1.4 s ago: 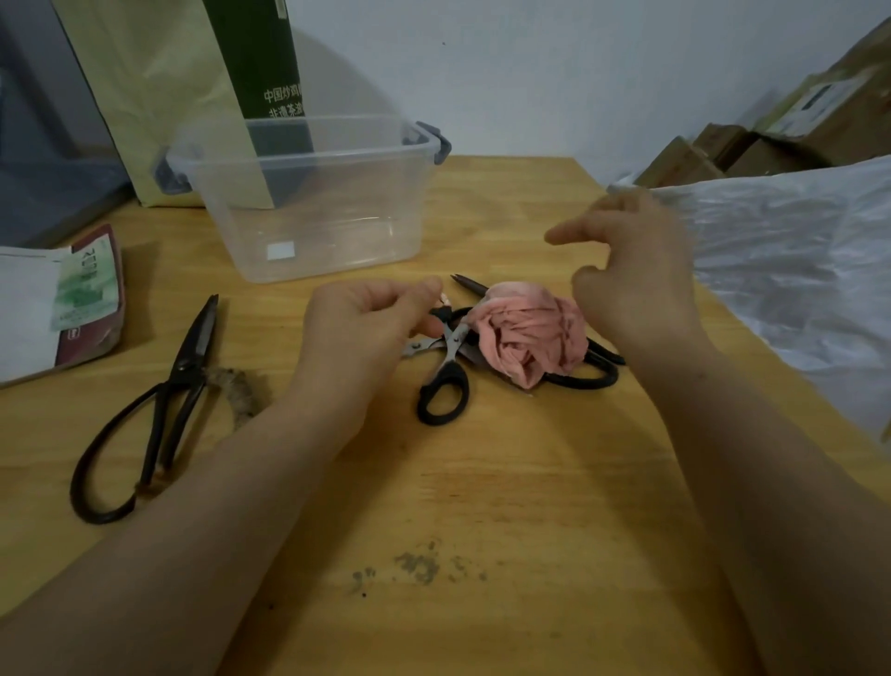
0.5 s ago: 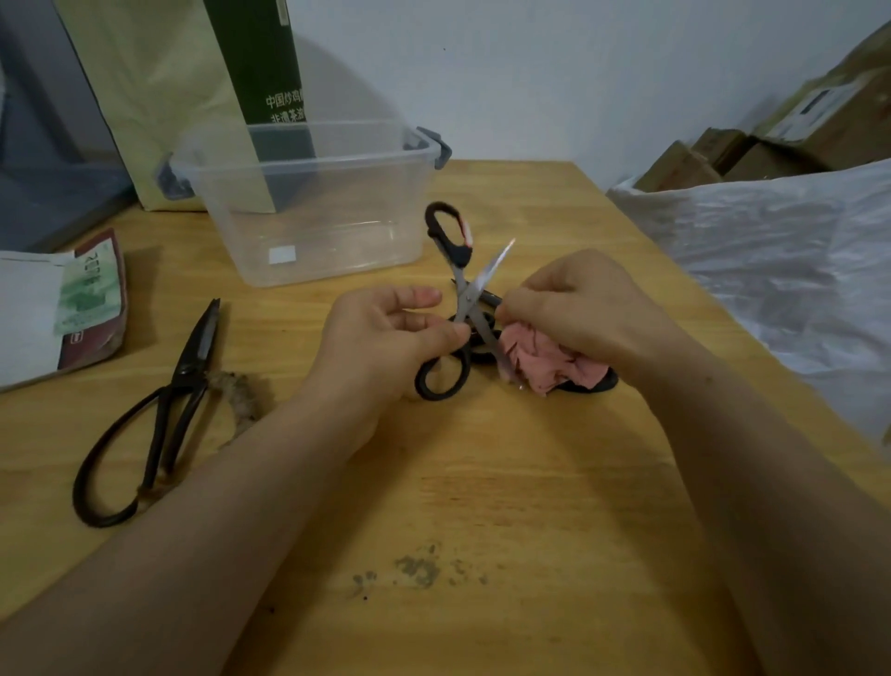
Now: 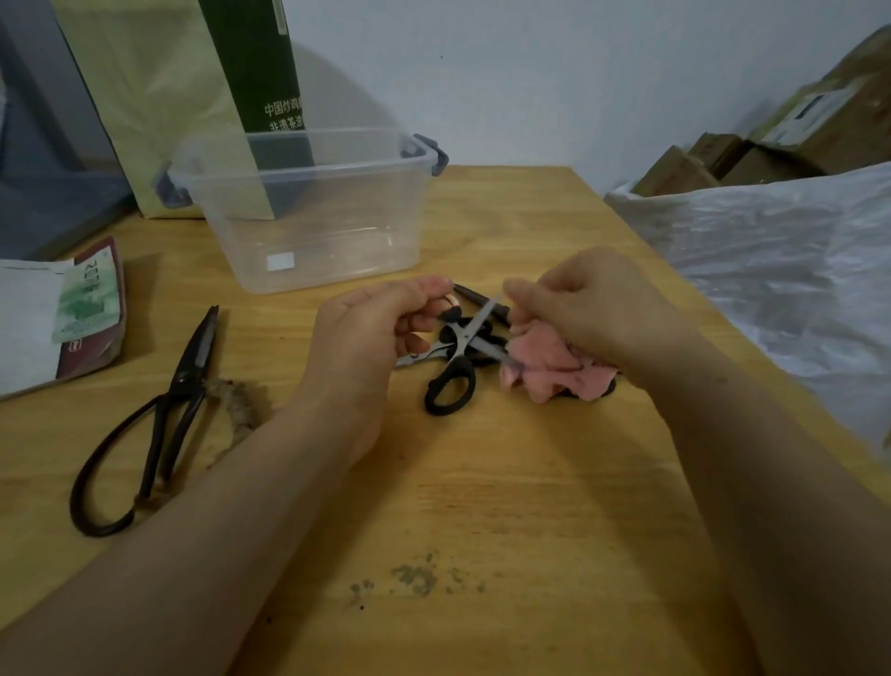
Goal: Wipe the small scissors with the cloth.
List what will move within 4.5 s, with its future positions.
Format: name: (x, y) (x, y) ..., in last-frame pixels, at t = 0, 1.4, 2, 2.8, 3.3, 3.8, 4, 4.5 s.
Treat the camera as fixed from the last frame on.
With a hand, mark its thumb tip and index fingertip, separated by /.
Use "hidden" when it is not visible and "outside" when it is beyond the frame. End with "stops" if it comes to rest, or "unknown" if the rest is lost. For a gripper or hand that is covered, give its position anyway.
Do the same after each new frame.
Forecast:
small black-handled scissors with red-white trim: (462, 342) (462, 342) (437, 330) (479, 255) (458, 298) (440, 306) (453, 312) (445, 309)
pink cloth: (553, 362) (526, 361) (529, 393) (518, 387) (518, 387) (531, 347) (528, 367) (518, 382)
left hand: (432, 293)/(453, 285) (418, 274)/(461, 283) (455, 349)/(417, 325) (451, 307)/(420, 246) (462, 317)/(474, 298) (441, 324)/(451, 316) (452, 328)/(473, 326) (435, 312)/(459, 323)
right hand: (494, 289)/(510, 328) (523, 261)/(503, 291) (503, 330)/(533, 336) (460, 293)/(464, 299) (463, 346)/(466, 327) (524, 277)/(506, 261) (474, 293)/(470, 273) (460, 294)/(453, 284)

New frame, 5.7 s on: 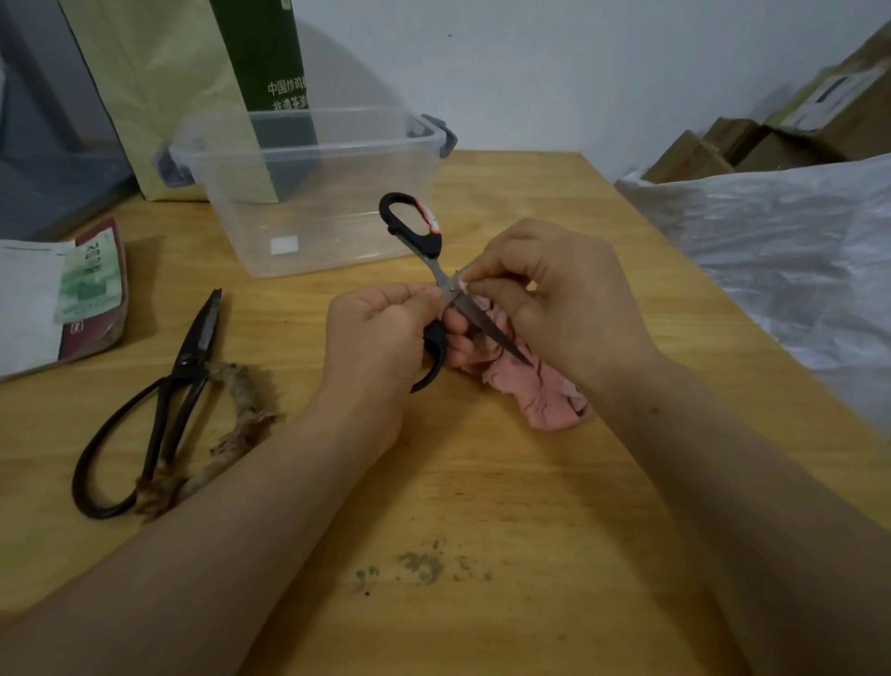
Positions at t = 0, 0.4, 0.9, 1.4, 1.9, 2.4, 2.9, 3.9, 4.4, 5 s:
small black-handled scissors with red-white trim: (451, 290) (454, 287) (447, 287) (445, 289) (459, 285) (463, 289) (480, 308) (460, 303) (447, 290) (442, 307)
pink cloth: (528, 372) (522, 369) (519, 371) (520, 375) (528, 365) (540, 338) (546, 357) (544, 332) (527, 352) (522, 377)
left hand: (435, 293)/(458, 305) (455, 292)/(474, 296) (452, 299)/(466, 270) (450, 299)/(465, 276) (455, 302)/(471, 275) (460, 313)/(468, 280) (486, 337)/(490, 300) (461, 326)/(464, 294) (452, 310)/(459, 275) (434, 328)/(449, 292)
right hand: (475, 276)/(459, 274) (472, 277)/(463, 276) (461, 279)/(452, 281) (456, 289)/(450, 293) (474, 270)/(470, 268) (515, 242)/(511, 224) (506, 252)/(500, 240) (549, 217)/(552, 209) (476, 259)/(467, 254) (475, 334)/(464, 331)

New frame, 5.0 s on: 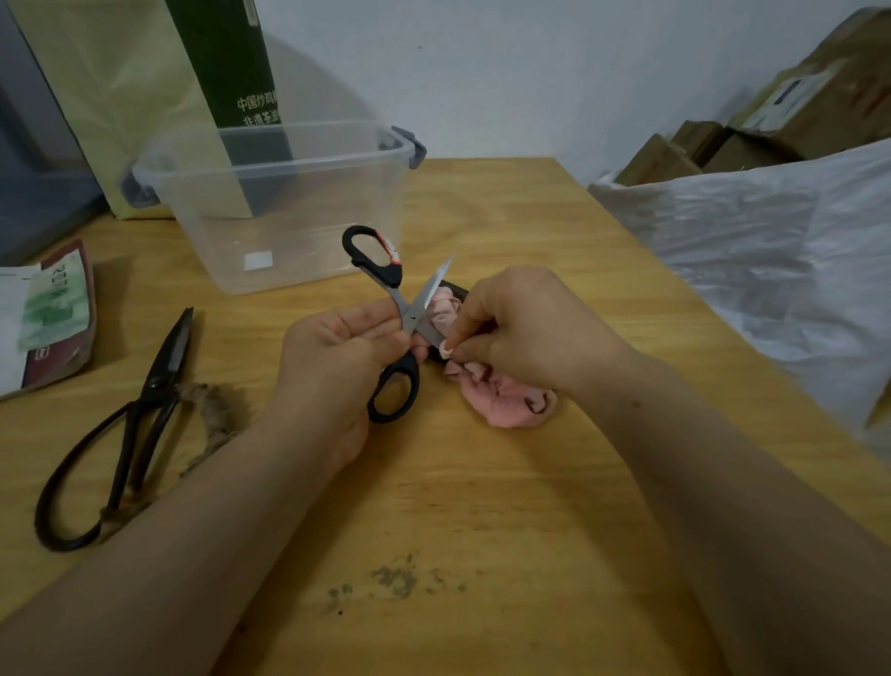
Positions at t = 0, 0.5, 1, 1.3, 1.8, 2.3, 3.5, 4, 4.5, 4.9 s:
small black-handled scissors with red-white trim: (414, 319) (414, 310) (414, 293) (422, 293) (417, 291) (417, 292) (424, 291) (397, 251) (411, 247) (419, 212)
pink cloth: (496, 385) (493, 383) (490, 370) (487, 373) (482, 356) (473, 375) (483, 373) (485, 350) (480, 353) (458, 346)
left hand: (407, 340)/(419, 304) (408, 330)/(418, 292) (417, 316)/(422, 276) (419, 319)/(424, 277) (416, 315)/(417, 272) (418, 312)/(427, 270) (424, 322)/(432, 276) (369, 270)/(383, 242) (345, 256)/(315, 210) (386, 269)/(380, 250)
right hand: (448, 344)/(438, 341) (455, 351)/(446, 348) (425, 298)/(425, 294) (432, 299)/(441, 280) (452, 299)/(471, 257) (417, 315)/(430, 295) (425, 307)/(451, 276) (465, 266)/(459, 269) (467, 275)/(454, 280) (457, 262)/(442, 268)

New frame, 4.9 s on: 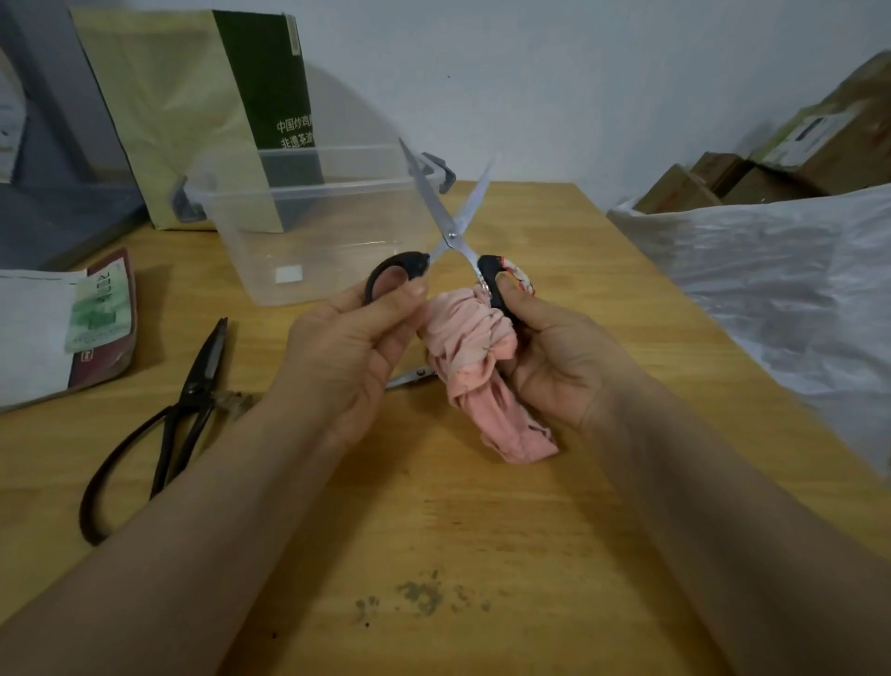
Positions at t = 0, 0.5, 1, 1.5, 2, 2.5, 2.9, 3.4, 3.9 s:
small black-handled scissors with red-white trim: (452, 238) (413, 295) (445, 329) (439, 333) (439, 340) (453, 341) (454, 345) (452, 337) (447, 337)
pink cloth: (483, 367) (537, 346) (500, 376) (492, 388) (493, 395) (504, 386) (500, 390) (507, 382) (508, 391)
left hand: (421, 292)/(415, 273) (361, 279)/(365, 277) (418, 292)/(424, 290) (455, 367)/(450, 317) (452, 367)/(459, 339) (454, 370)/(457, 344) (457, 369)/(463, 347) (451, 366)/(464, 349) (444, 365)/(455, 346)
right hand: (486, 286)/(470, 291) (560, 278)/(563, 244) (482, 317)/(464, 296) (443, 331)/(437, 315) (435, 343)/(435, 336) (479, 299)/(477, 303) (463, 310)/(462, 312) (482, 299)/(481, 297) (488, 330)/(478, 331)

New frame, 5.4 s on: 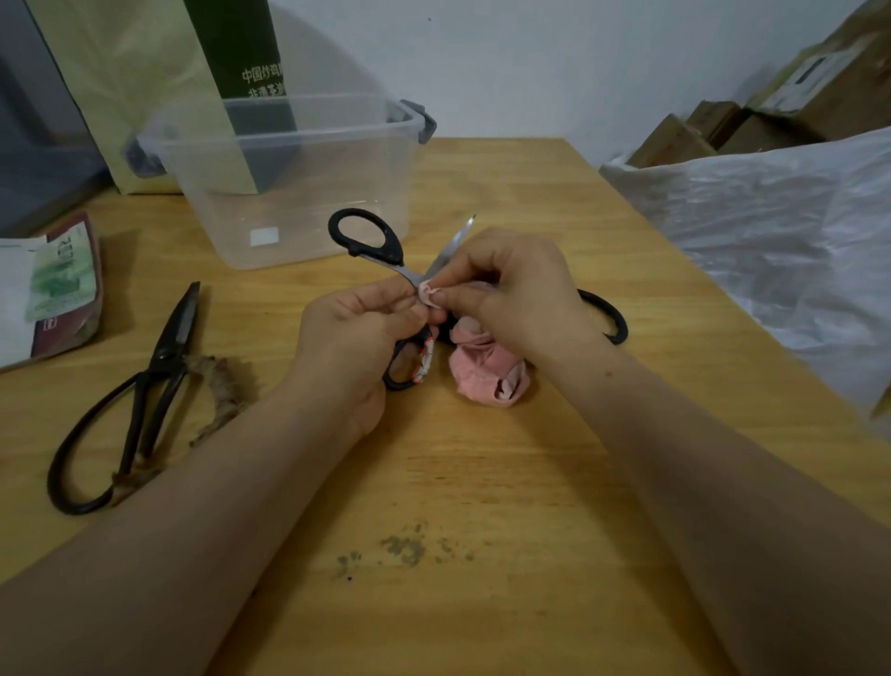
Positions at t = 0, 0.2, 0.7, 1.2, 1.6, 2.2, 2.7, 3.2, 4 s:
small black-handled scissors with red-white trim: (422, 287) (428, 289) (429, 278) (435, 277) (432, 271) (427, 269) stops
left hand: (427, 312)/(432, 286) (426, 313)/(423, 286) (433, 307)/(435, 276) (434, 305)/(434, 272) (431, 294)/(438, 268) (424, 295)/(434, 274) (420, 290)/(427, 269) (424, 293)/(435, 268) (423, 287)/(436, 268)
right hand: (426, 294)/(426, 289) (444, 289)/(448, 288) (438, 296)/(445, 282) (455, 279)/(463, 273) (440, 288)/(450, 289) (423, 276)/(427, 285) (426, 269)/(437, 289) (422, 265)/(435, 290) (421, 261)/(430, 282)

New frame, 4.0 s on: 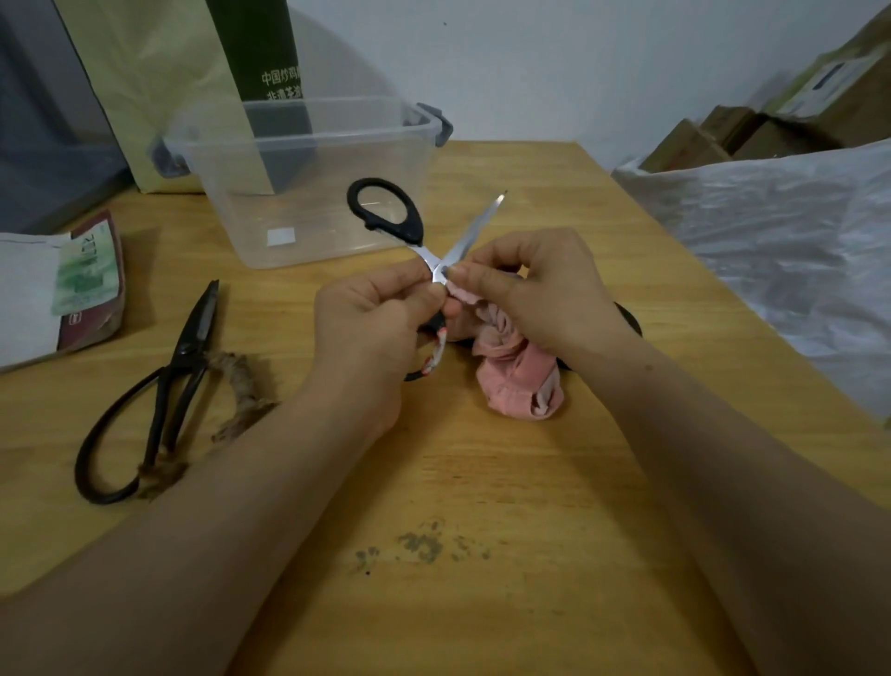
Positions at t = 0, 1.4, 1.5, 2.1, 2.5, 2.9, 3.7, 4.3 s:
small black-handled scissors with red-white trim: (440, 270) (402, 243) (399, 242) (400, 249) (449, 274) (445, 278) (457, 282) (454, 272)
pink cloth: (511, 358) (504, 351) (503, 352) (531, 320) (515, 339) (506, 358) (523, 357) (526, 334)
left hand: (441, 289)/(455, 270) (402, 262)/(401, 238) (396, 259)/(394, 236) (399, 274)/(404, 244) (447, 316)/(448, 261) (444, 313)/(419, 259) (459, 323)/(452, 274) (456, 304)/(464, 265)
right hand: (439, 263)/(448, 284) (459, 263)/(462, 286) (460, 264)/(465, 286) (533, 226)/(531, 228) (470, 255)/(463, 245) (445, 291)/(438, 291) (463, 261)/(462, 263) (481, 259)/(468, 268)

